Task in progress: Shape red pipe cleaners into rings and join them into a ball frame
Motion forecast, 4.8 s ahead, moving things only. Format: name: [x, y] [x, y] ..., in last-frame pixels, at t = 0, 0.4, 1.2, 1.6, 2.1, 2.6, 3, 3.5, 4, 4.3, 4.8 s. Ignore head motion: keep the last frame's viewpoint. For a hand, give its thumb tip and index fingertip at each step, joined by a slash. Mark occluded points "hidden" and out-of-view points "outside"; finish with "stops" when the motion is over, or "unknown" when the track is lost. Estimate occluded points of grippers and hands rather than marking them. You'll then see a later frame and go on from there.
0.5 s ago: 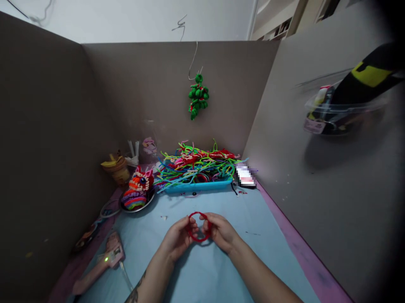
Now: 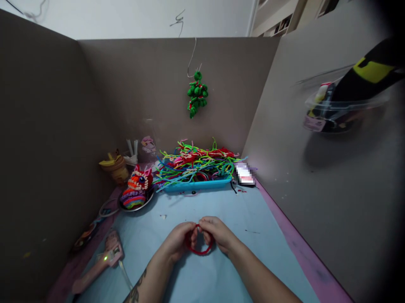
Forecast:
red pipe cleaner ring: [200, 240] [201, 237] [198, 231] [197, 227] [201, 241] [199, 227] [193, 220] [195, 222] [201, 246] [200, 244] [201, 235]
left hand: [197, 225]/[196, 236] [197, 223]/[198, 229] [193, 220]/[192, 230] [189, 215]/[189, 224] [197, 228]/[200, 238] [191, 220]/[191, 227] [184, 214]/[186, 219] [186, 215]/[188, 220] [200, 226]/[201, 236] [199, 228]/[199, 237] [192, 215]/[199, 225]
right hand: [198, 223]/[201, 231] [201, 217]/[201, 225] [200, 220]/[197, 227] [203, 217]/[202, 221] [200, 224]/[201, 231] [206, 210]/[199, 219] [202, 218]/[201, 220] [203, 217]/[202, 220] [198, 228]/[201, 232] [199, 229]/[202, 231] [201, 221]/[205, 226]

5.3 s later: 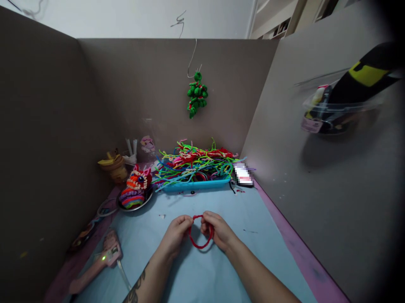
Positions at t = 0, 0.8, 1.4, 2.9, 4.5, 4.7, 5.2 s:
red pipe cleaner ring: [201, 231] [194, 216] [197, 211] [197, 231] [200, 232] stops
bundle of red pipe cleaners: [208, 154] [208, 154] [208, 154] [199, 154] [190, 226] [189, 236] [186, 225]
left hand: [195, 218]/[192, 225] [185, 210]/[185, 217] [191, 217]/[187, 225] [194, 231]/[199, 229] [181, 211]/[200, 222] [189, 219]/[200, 228] [194, 221]/[198, 225]
right hand: [203, 212]/[203, 221] [201, 214]/[204, 219] [206, 209]/[207, 216] [200, 156]/[201, 152] [192, 205]/[191, 202] [193, 208]/[189, 206] [193, 201]/[192, 198]

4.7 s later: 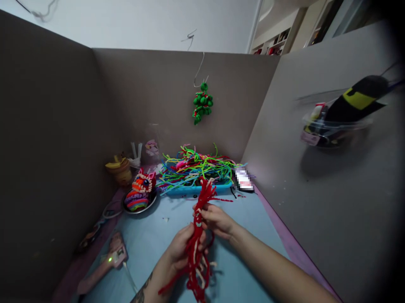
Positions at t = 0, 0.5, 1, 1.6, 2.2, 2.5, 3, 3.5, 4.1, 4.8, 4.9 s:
bundle of red pipe cleaners: [198, 238] [195, 229] [194, 236] [195, 239] [188, 228] [191, 231] [197, 220] [194, 227] [195, 223] [198, 214] [198, 210]
left hand: [195, 222]/[205, 231] [200, 224]/[203, 228] [200, 229]/[199, 235] [190, 228]/[202, 237] [188, 217]/[195, 230] [189, 223]/[200, 228] [192, 230]/[198, 223] [194, 222]/[198, 232] [199, 224]/[196, 211] [197, 207]/[194, 204] [199, 207]/[194, 201]
right hand: [199, 212]/[195, 209] [200, 205]/[197, 202] [198, 208]/[196, 204] [210, 207]/[207, 202] [212, 199]/[201, 193] [203, 206]/[199, 199] [198, 207]/[199, 204] [208, 208]/[200, 201] [200, 208]/[202, 202] [200, 203]/[200, 202] [198, 202]/[197, 197]

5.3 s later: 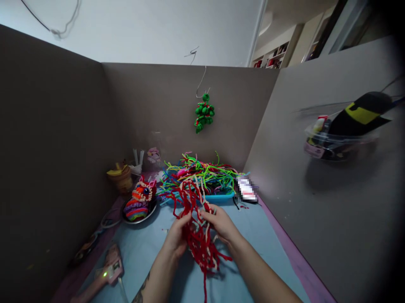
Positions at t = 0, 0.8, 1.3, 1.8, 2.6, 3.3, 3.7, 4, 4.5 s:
bundle of red pipe cleaners: [197, 228] [200, 234] [199, 234] [198, 231] [174, 222] [159, 218] [162, 217] [164, 218] [173, 220]
bunch of pink and red pipe cleaners: hidden hidden hidden hidden [220, 196] [254, 181] [198, 168] [202, 169] [202, 169]
left hand: [193, 214]/[194, 216] [202, 219]/[204, 214] [199, 221]/[201, 217] [195, 218]/[193, 214] [171, 211]/[169, 211] [154, 210]/[152, 210] [155, 215]/[153, 209] [158, 215]/[155, 209] [164, 215]/[162, 209]
right hand: [199, 212]/[199, 212] [201, 223]/[198, 209] [197, 221]/[202, 213] [199, 218]/[203, 210] [217, 194]/[221, 193] [247, 181]/[252, 183] [208, 171]/[201, 161] [208, 195]/[198, 179] [218, 163]/[216, 151]

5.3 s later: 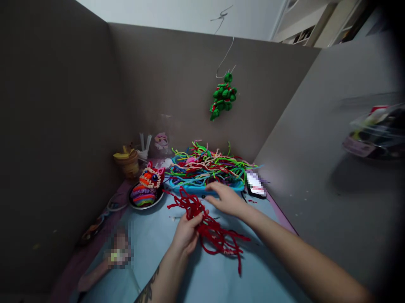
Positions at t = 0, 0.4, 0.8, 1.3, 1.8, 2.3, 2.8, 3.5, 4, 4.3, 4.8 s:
bundle of red pipe cleaners: [204, 224] [203, 224] [197, 199] [202, 202] stops
single red pipe cleaner: hidden [211, 198] [246, 188] [227, 200] [203, 214] [200, 213] [201, 212] [198, 216] [196, 207] [192, 212] [188, 213]
left hand: [204, 214]/[201, 207] [200, 212]/[198, 207] [192, 196]/[194, 190] [206, 206]/[208, 205] [185, 203]/[188, 205] [179, 203]/[175, 201] [173, 205]/[175, 200] [176, 203]/[172, 206] [167, 200]/[175, 198] [211, 221]/[209, 215] [205, 217]/[204, 218]
right hand: [207, 198]/[203, 192] [221, 200]/[217, 197] [252, 198]/[251, 195] [239, 205]/[237, 201] [214, 218]/[213, 218] [218, 222]/[216, 221] [223, 223]/[219, 220] [228, 224]/[223, 228] [220, 223]/[222, 227] [211, 230]/[215, 233] [215, 230]/[214, 228]

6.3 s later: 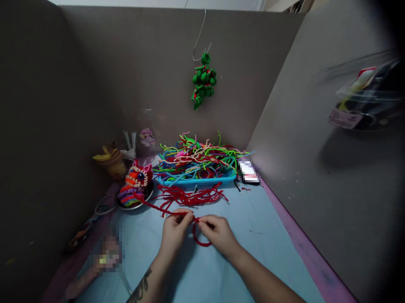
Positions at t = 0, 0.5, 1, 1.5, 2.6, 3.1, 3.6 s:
single red pipe cleaner: [170, 213] [166, 214] [167, 214] [167, 216] [183, 208] [178, 213] [190, 206]
left hand: [192, 213]/[192, 214] [191, 213]/[190, 214] [191, 214]/[189, 215] [192, 216]/[190, 217] [149, 201]/[145, 197] [142, 199]/[139, 192] [197, 222]/[195, 205]
right hand: [200, 224]/[196, 226] [199, 225]/[196, 229] [201, 231]/[201, 237] [203, 223]/[206, 229] [216, 214]/[217, 218] [211, 215]/[213, 220] [210, 213]/[210, 218]

